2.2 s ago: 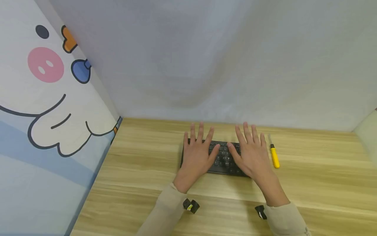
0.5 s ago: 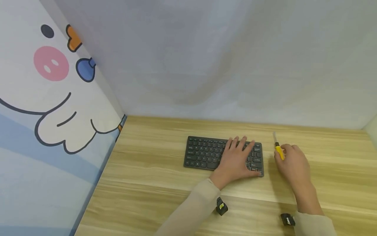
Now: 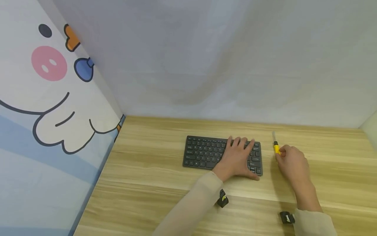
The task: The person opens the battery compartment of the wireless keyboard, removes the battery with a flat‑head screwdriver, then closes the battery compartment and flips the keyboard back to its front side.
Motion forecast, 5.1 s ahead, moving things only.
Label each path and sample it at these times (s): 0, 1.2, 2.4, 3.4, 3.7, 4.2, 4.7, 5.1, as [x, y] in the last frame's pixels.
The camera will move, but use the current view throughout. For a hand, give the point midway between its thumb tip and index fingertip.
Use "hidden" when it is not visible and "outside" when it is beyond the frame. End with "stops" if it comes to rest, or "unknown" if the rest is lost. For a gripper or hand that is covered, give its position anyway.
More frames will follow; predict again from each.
black wireless keyboard: [223, 155] [223, 155] [227, 146] [217, 139] [215, 141] [216, 141] [218, 138] [220, 137]
left hand: [250, 156] [255, 151] [244, 126] [214, 118] [209, 121] [209, 121] [211, 118] [211, 117]
right hand: [271, 152] [270, 152] [271, 153] [270, 153] [272, 154] [256, 149] [229, 159] [222, 161]

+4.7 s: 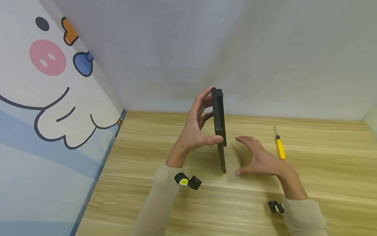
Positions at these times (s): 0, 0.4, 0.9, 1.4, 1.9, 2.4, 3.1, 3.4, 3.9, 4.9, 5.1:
black wireless keyboard: [220, 130] [222, 130] [222, 129] [220, 132] [217, 135] [215, 136] [215, 140] [215, 143] [215, 147] stops
left hand: [213, 110] [212, 109] [211, 107] [200, 108] [187, 117] [181, 126] [179, 135] [179, 139] [180, 143] stops
right hand: [230, 152] [224, 154] [225, 154] [233, 152] [239, 150] [243, 148] [245, 145] [245, 146] [243, 147] stops

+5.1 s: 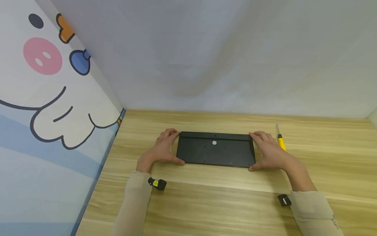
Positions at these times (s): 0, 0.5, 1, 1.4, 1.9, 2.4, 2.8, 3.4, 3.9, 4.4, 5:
left hand: [181, 145] [185, 139] [198, 134] [209, 134] [215, 135] [216, 137] stops
right hand: [243, 149] [242, 144] [239, 139] [236, 137] stops

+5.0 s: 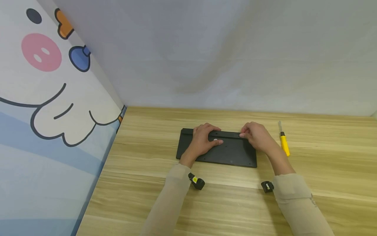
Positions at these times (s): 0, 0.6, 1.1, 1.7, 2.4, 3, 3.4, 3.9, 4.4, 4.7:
small black battery cover: [239, 134] [240, 134] [241, 134] [244, 128] stops
right hand: [236, 134] [236, 133] [237, 133] [240, 128] [238, 126] [238, 126] [239, 127] [243, 127] [251, 131] [258, 132]

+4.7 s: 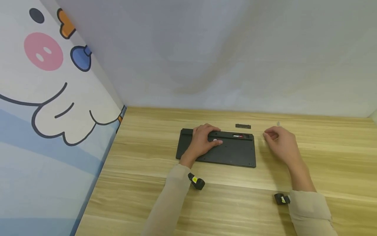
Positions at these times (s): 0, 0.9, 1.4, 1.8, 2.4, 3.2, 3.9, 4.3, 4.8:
yellow-handled screwdriver: hidden [284, 139] [286, 139] [288, 138] [289, 134] [284, 130] [265, 129] [260, 131] [257, 133]
right hand: [257, 133] [274, 136] [277, 137] [279, 136] [278, 132] [272, 129] [256, 130] [251, 132] [249, 135]

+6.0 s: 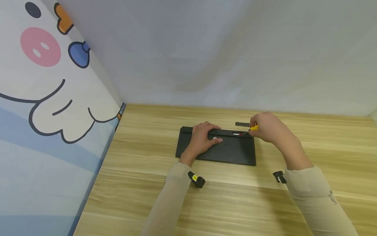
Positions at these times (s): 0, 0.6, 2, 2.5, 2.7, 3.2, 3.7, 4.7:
yellow-handled screwdriver: [251, 129] [258, 130] [258, 130] [260, 131] stops

